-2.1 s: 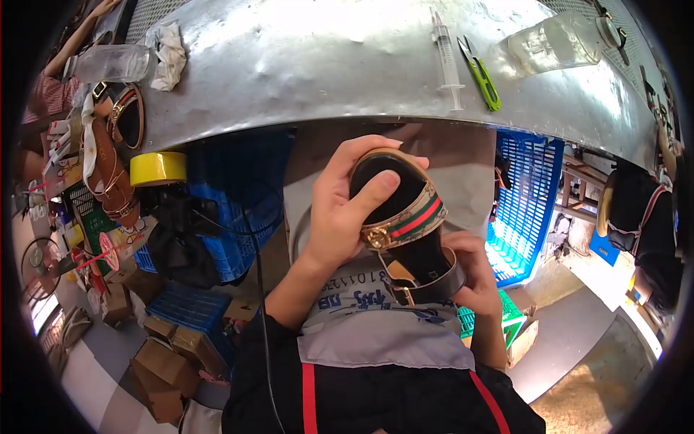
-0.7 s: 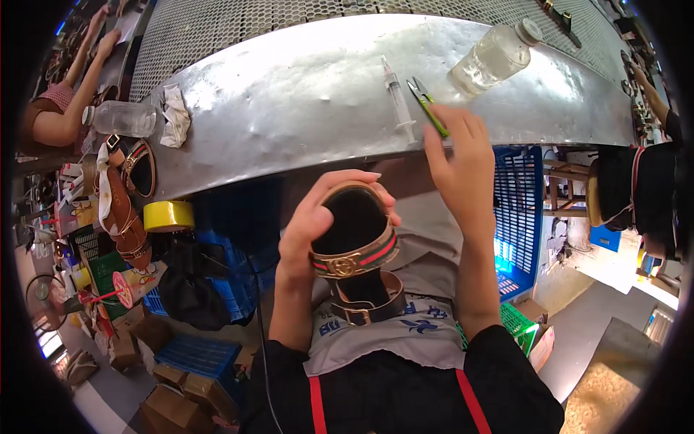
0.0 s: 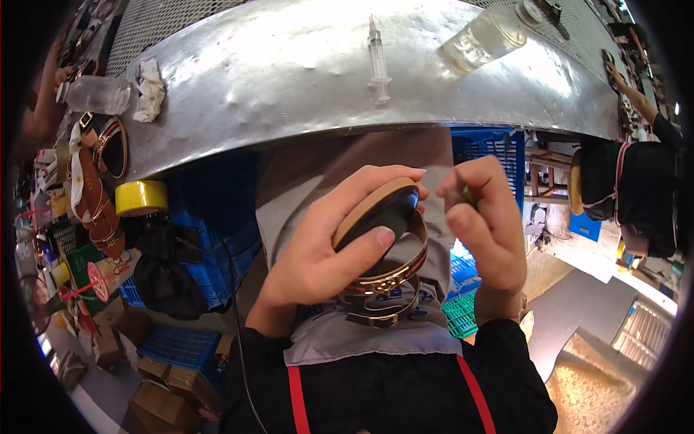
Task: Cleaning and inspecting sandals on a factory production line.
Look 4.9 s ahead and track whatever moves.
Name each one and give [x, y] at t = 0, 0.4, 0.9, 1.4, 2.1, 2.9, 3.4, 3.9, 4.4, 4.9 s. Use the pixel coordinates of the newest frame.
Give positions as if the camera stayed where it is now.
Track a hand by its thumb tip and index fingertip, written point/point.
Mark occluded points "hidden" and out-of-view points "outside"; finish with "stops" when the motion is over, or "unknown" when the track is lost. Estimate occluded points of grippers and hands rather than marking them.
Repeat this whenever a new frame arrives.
black sandal with red-green striped strap: [382, 250] [410, 264] [412, 268] [412, 265] [413, 257] [416, 270] [403, 264] [415, 276] [410, 278] [410, 283]
green thread snips: [463, 192] [455, 236] [444, 246] [436, 248] [440, 241] [450, 249] [440, 236] [478, 220] [461, 269] [458, 274]
left hand: [391, 241]/[409, 175] [398, 289]/[438, 198] [405, 288]/[433, 197] [419, 284]/[427, 194] [413, 274]/[429, 184] [406, 286]/[439, 200] [402, 273]/[414, 219] [407, 294]/[422, 251] [399, 289]/[418, 246] [397, 295]/[416, 254]
right hand: [457, 202]/[453, 176] [431, 258]/[442, 230] [414, 273]/[431, 228] [391, 285]/[429, 232] [397, 266]/[434, 226] [446, 251]/[467, 269] [441, 239]/[446, 258] [467, 199]/[468, 226] [451, 282]/[458, 293] [448, 284]/[457, 294]

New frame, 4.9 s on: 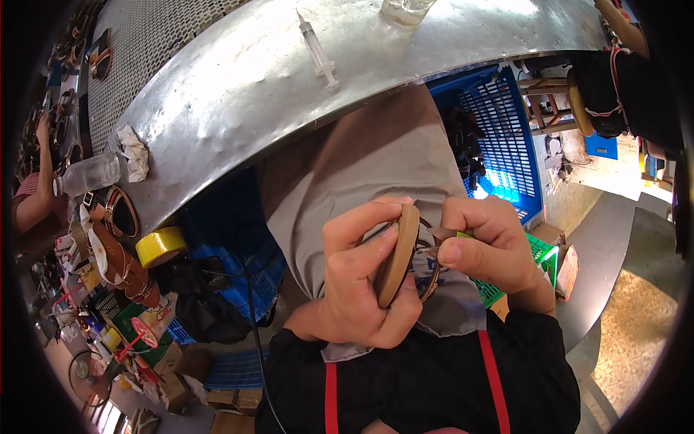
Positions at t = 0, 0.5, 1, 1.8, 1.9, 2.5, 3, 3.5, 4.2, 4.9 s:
black sandal with red-green striped strap: [402, 258] [403, 262] [403, 263] [403, 264] [402, 261] [398, 266] [360, 282] [326, 240] [319, 229] [300, 272]
green thread snips: [447, 239] [445, 242] [443, 242] [435, 240] [435, 237] [442, 174] [416, 167] [385, 169] [344, 30] [344, 30]
right hand: [438, 251]/[459, 257] [437, 253]/[456, 261] [436, 256]/[453, 262] [438, 244]/[456, 259] [437, 241]/[452, 258] [433, 160]/[435, 183] [415, 180]/[411, 182] [383, 179]/[379, 181] [368, 63]/[375, 33] [162, 148]/[153, 142]

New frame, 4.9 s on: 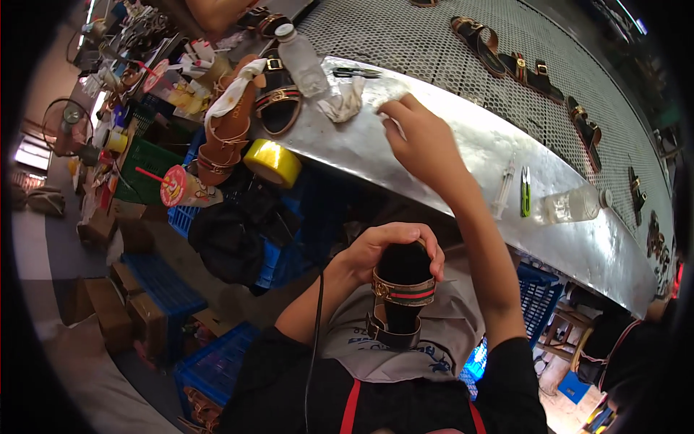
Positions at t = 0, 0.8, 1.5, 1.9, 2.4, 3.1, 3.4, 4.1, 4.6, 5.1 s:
black sandal with red-green striped strap: [401, 295] [434, 286] [456, 302] [461, 295] [456, 294] [454, 292] [458, 294] [456, 281] [455, 289] [461, 294]
white cleaning cloth: [343, 102] [489, 235] [519, 280] [575, 290] [588, 267] [595, 250] [621, 224] [562, 301] [498, 273] [492, 265]
clear plastic bottle with liquid: [571, 205] [571, 205] [571, 205] [571, 205] [573, 204] [617, 224] [589, 216] [582, 215] stops
left hand: [412, 230]/[429, 255] [467, 203]/[494, 227] [503, 238]/[501, 269] [504, 238]/[506, 260] [495, 243]/[498, 260] [491, 238]/[494, 254] [496, 243]/[498, 260] [478, 225]/[494, 245] [476, 216]/[496, 250] [483, 234]/[494, 257]
right hand: [388, 126]/[384, 114] [487, 252]/[501, 246] [526, 293]/[527, 286] [617, 264]/[611, 259] [594, 193]/[603, 189] [613, 236]/[611, 230] [614, 210]/[624, 215] [577, 283]/[580, 274] [496, 296]/[498, 270] [492, 293]/[492, 267]

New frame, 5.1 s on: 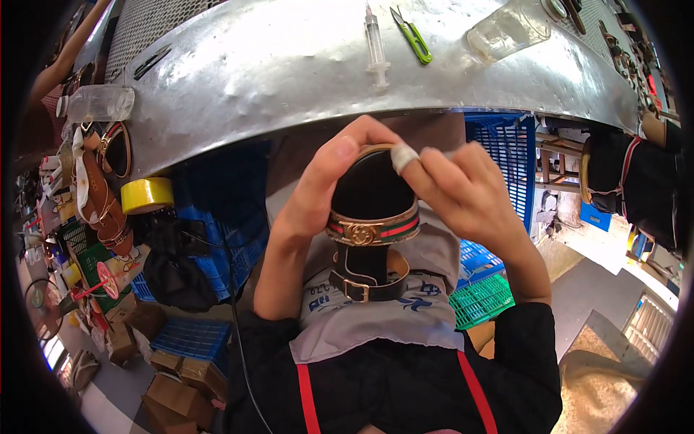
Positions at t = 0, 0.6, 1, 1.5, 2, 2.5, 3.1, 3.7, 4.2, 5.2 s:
black sandal with red-green striped strap: [371, 226] [370, 235] [363, 225] [364, 193] [365, 185] [362, 187] [364, 190] [361, 190] [357, 190] [368, 185]
white cleaning cloth: [403, 157] [397, 172] [400, 171] [401, 152] [383, 126] [387, 130] [378, 123] [384, 123] [440, 182] [562, 108]
clear plastic bottle with liquid: [512, 29] [512, 29] [512, 29] [512, 29] [512, 29] [512, 29] [512, 29] [512, 29] [512, 29] [554, 47]
left hand: [347, 132]/[400, 146] [355, 160]/[388, 164] [352, 155]/[374, 152] [353, 136]/[371, 131] [354, 131]/[368, 130] [355, 130]/[367, 131] [356, 133]/[368, 132] [354, 130]/[367, 131] [349, 128]/[362, 130] [349, 120]/[374, 125]
right hand: [431, 186]/[407, 159] [422, 200]/[397, 173] [425, 201]/[405, 175] [420, 181]/[401, 147] [408, 161]/[386, 126] [412, 166]/[389, 131] [407, 160]/[383, 126] [406, 165]/[387, 128] [444, 197]/[436, 165] [586, 65]/[593, 69]

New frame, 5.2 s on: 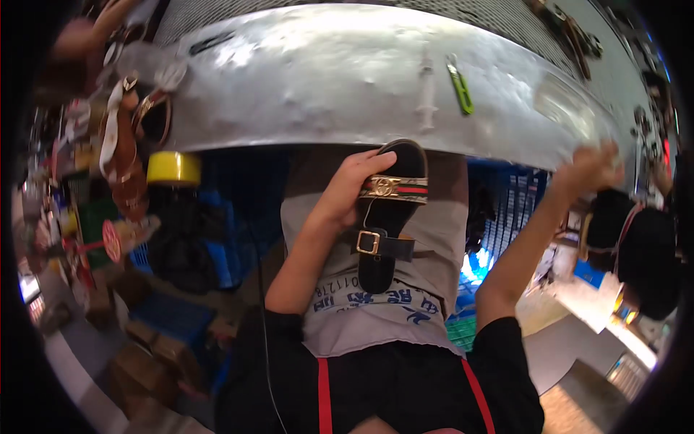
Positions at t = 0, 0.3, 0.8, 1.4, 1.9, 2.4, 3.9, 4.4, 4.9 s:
black sandal with red-green striped strap: [388, 213] [391, 214] [394, 214] [393, 215] [379, 225] [357, 210] [340, 242] [354, 200] [372, 199]
white cleaning cloth: [569, 167] [594, 153] [593, 99] [458, 212] [436, 232] [420, 226] [430, 290] [432, 249] [448, 223]
clear plastic bottle with liquid: [571, 111] [580, 113] [546, 99] [538, 100] stops
left hand: [383, 151]/[402, 159] [370, 150]/[420, 158] [374, 161]/[418, 159] [366, 162]/[393, 159] [348, 185]/[369, 180] [353, 191]/[332, 192] [309, 212]/[306, 218] [282, 211]/[293, 182] [291, 212]/[305, 187]
right hand: [598, 129]/[604, 133] [618, 135]/[612, 137] [574, 82]/[596, 85] [453, 205]/[462, 190] [418, 242]/[437, 213] [405, 231]/[420, 199] [424, 303]/[416, 296] [420, 252]/[430, 232] [428, 222]/[448, 201]

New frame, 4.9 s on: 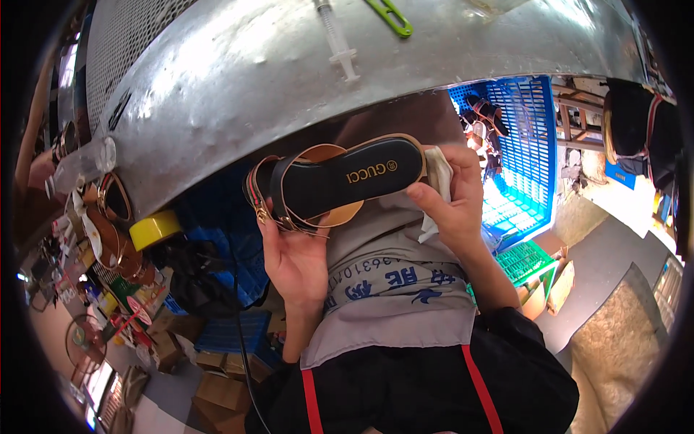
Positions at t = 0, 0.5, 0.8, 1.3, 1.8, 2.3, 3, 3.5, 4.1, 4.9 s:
black sandal with red-green striped strap: [334, 181] [421, 201] [380, 221] [362, 207] [354, 201] [351, 202] [357, 204] [365, 194] [354, 188] [362, 196]
white cleaning cloth: [436, 182] [520, 147] [436, 115] [380, 130] [354, 134] [342, 135] [328, 118] [349, 123] [325, 116] [328, 115]
left hand: [259, 226]/[266, 190] [320, 319]/[341, 305] [378, 226]/[364, 147] [345, 158]/[343, 139] [317, 143]/[341, 134] [318, 147]/[339, 138] [326, 145]/[348, 142] [344, 136]/[360, 139] [326, 125]/[349, 129] [332, 125]/[356, 130]
right hand: [410, 189]/[429, 153] [485, 166]/[515, 125] [404, 155]/[422, 91] [369, 143]/[372, 113] [377, 148]/[358, 129] [374, 166]/[339, 138] [374, 162]/[337, 120] [389, 162]/[351, 126] [365, 148]/[323, 117] [373, 149]/[331, 117]

